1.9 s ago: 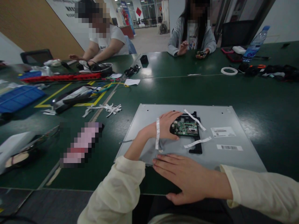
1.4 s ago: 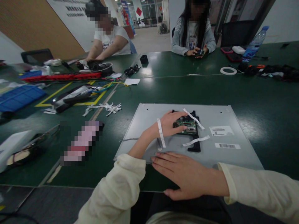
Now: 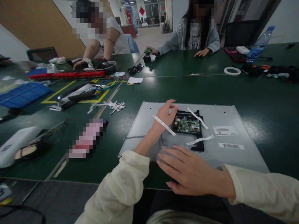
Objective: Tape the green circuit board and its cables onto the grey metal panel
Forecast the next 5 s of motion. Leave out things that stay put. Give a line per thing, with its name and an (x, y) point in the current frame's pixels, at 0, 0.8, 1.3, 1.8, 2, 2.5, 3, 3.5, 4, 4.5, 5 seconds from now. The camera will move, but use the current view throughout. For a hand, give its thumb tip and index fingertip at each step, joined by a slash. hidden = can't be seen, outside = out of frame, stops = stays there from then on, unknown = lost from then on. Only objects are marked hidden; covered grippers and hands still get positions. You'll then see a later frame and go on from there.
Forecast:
white tape strip: (164, 125) (162, 122) (176, 112) (172, 118) (172, 119) (172, 119) (171, 121) (164, 124) (163, 126) (161, 126) (161, 125)
left hand: (177, 108)/(176, 102) (172, 104)/(170, 98) (170, 130)/(165, 121) (155, 130)/(159, 128) (154, 130)/(156, 128) (145, 146)/(141, 150) (161, 141)/(160, 129) (158, 138)/(159, 126) (155, 135)/(159, 120) (155, 136)/(161, 122) (156, 136)/(156, 120)
right hand: (169, 182)/(158, 162) (174, 134)/(171, 136) (182, 129)/(177, 121) (179, 136)/(171, 127) (178, 137)/(171, 129) (179, 136)/(171, 128) (178, 137)/(170, 131) (172, 139)/(164, 132) (168, 141)/(161, 133) (168, 137)/(161, 131) (166, 142)/(158, 128)

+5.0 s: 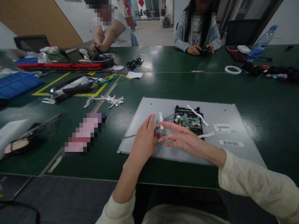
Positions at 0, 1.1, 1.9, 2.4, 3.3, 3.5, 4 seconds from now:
white tape strip: (198, 114) (198, 114) (198, 114) (198, 114) (199, 112) (199, 111) (206, 103)
left hand: (156, 132)/(156, 115) (159, 131)/(163, 121) (167, 130)/(163, 117) (172, 127)/(167, 118) (186, 110)/(191, 98) stops
right hand: (168, 138)/(160, 123) (170, 135)/(161, 133) (210, 105)/(199, 104) (213, 113)/(207, 111) (207, 116)/(206, 112) (208, 114)/(208, 112) (213, 108)/(214, 106)

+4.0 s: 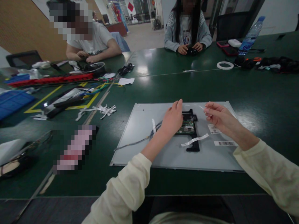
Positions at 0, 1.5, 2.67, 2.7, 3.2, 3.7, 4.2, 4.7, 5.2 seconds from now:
white tape strip: (197, 106) (192, 117) stops
white tape strip: (195, 140) (195, 140) (195, 140) (195, 140) (195, 138) (200, 131) (199, 141) stops
left hand: (179, 114)/(182, 101) (180, 116)/(186, 114) (183, 118)/(188, 112) (183, 117)/(188, 112) (182, 118)/(187, 112) (199, 125)/(194, 135) (190, 145)/(188, 153) (189, 143)/(184, 151) (189, 140)/(183, 149)
right hand: (205, 111)/(206, 108) (199, 122)/(197, 121) (202, 130)/(203, 134) (201, 132)/(202, 135) (206, 134)/(204, 134) (207, 132)/(200, 130) (206, 141)/(204, 143) (207, 140)/(205, 144) (208, 141)/(205, 140)

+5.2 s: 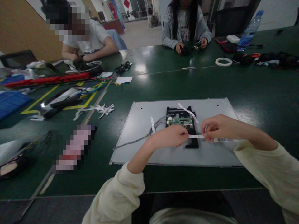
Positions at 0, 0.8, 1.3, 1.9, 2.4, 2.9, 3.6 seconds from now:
grey metal panel: (181, 132) (181, 132) (181, 132) (181, 132) (181, 132) (181, 132) (244, 112)
green circuit board with black bracket and cables: (181, 121) (181, 121) (181, 121) (181, 121) (181, 121) (181, 121) (241, 99)
white tape strip: (153, 125) (153, 125) (153, 125) (153, 125) (153, 125) (153, 125) (213, 88)
white tape strip: (189, 112) (189, 112) (189, 112) (189, 112) (189, 112) (189, 112) (251, 95)
left hand: (187, 137)/(182, 146) (188, 137)/(186, 144) (188, 137)/(183, 142) (179, 140)/(175, 142) (165, 157)/(164, 169) (163, 160)/(160, 177) (165, 164)/(160, 179)
right hand: (206, 137)/(203, 137) (201, 134)/(201, 135) (202, 132)/(204, 132) (203, 125)/(204, 127) (188, 171)/(170, 154) (187, 153)/(178, 134) (213, 112)/(220, 102)

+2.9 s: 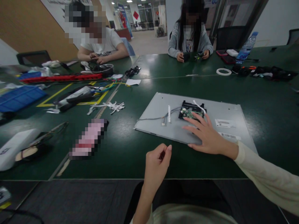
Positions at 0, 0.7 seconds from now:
grey metal panel: (194, 122) (240, 111)
green circuit board with black bracket and cables: (192, 113) (237, 100)
white tape strip: (169, 114) (214, 91)
white tape strip: (200, 107) (245, 97)
right hand: (190, 145)/(183, 128) (214, 112)/(220, 104)

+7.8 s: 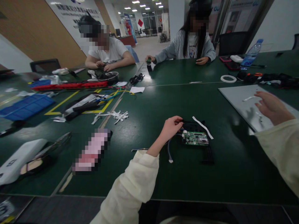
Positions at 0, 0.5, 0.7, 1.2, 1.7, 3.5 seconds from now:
white tape strip: (249, 98) (238, 95) (233, 93) (221, 90) (172, 131) (173, 130)

